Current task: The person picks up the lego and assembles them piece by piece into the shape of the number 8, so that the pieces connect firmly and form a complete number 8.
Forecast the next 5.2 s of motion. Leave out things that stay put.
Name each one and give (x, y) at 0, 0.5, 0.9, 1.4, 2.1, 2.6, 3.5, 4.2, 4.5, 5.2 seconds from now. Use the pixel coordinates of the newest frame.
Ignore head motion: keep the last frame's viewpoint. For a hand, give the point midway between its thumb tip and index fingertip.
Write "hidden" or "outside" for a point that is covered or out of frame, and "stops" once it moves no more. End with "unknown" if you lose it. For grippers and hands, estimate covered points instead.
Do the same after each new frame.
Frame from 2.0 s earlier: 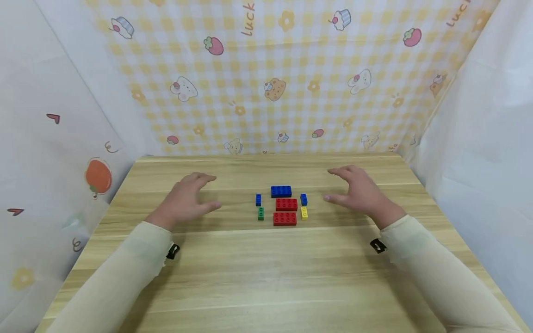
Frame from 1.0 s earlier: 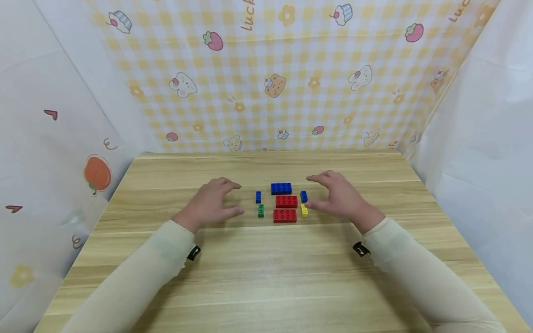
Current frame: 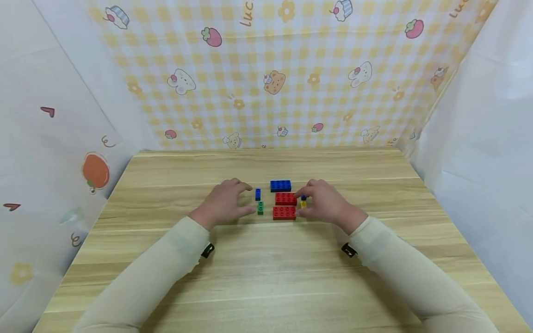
left hand: (250, 201) (254, 202) (255, 203) (258, 206) (258, 207) (259, 208) (257, 208) (258, 208) (259, 207) (262, 206)

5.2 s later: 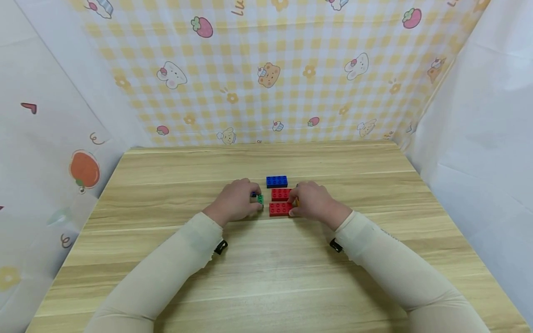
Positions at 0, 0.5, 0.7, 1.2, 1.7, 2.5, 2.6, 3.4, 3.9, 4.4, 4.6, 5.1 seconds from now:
small green lego brick: (260, 199) (261, 199) (261, 199) (262, 199) (264, 200) (266, 201) (267, 201) (269, 201) stops
left hand: (258, 204) (259, 204) (259, 204) (259, 204) (261, 204) (264, 205) (264, 205) (266, 206) (267, 206) stops

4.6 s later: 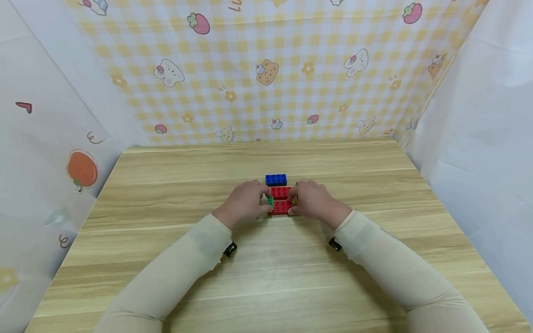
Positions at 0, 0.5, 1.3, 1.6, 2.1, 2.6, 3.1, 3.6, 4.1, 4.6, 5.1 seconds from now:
right hand: (286, 210) (287, 210) (287, 210) (287, 210) (291, 202) (296, 202) stops

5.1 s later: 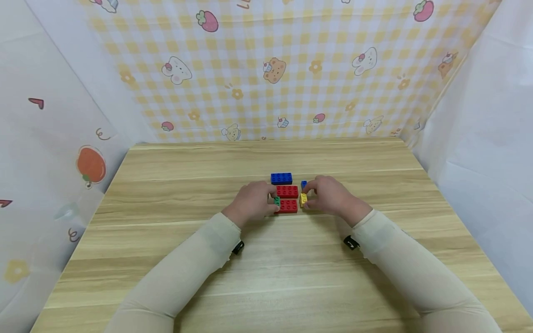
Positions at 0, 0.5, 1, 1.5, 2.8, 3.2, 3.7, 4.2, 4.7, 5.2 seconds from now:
right hand: (302, 202) (300, 201) (298, 201) (297, 201) (293, 203) (293, 203) (293, 204) (293, 204) (292, 203) (290, 194)

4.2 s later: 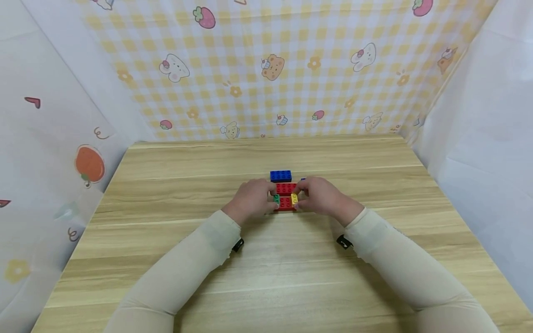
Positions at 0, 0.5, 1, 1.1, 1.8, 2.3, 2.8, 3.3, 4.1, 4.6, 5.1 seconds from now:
right hand: (292, 202) (291, 201) (290, 192) (290, 191) (294, 184) stops

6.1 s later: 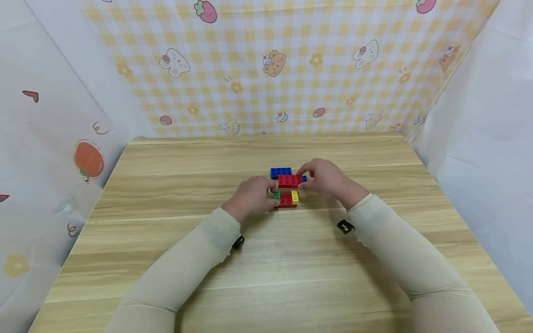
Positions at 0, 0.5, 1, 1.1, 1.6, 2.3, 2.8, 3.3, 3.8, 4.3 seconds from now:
long red lego brick: (290, 181) (290, 185) (289, 188) (289, 189) (288, 190) stops
right hand: (295, 182) (297, 185) (295, 190) (295, 190) (294, 191) stops

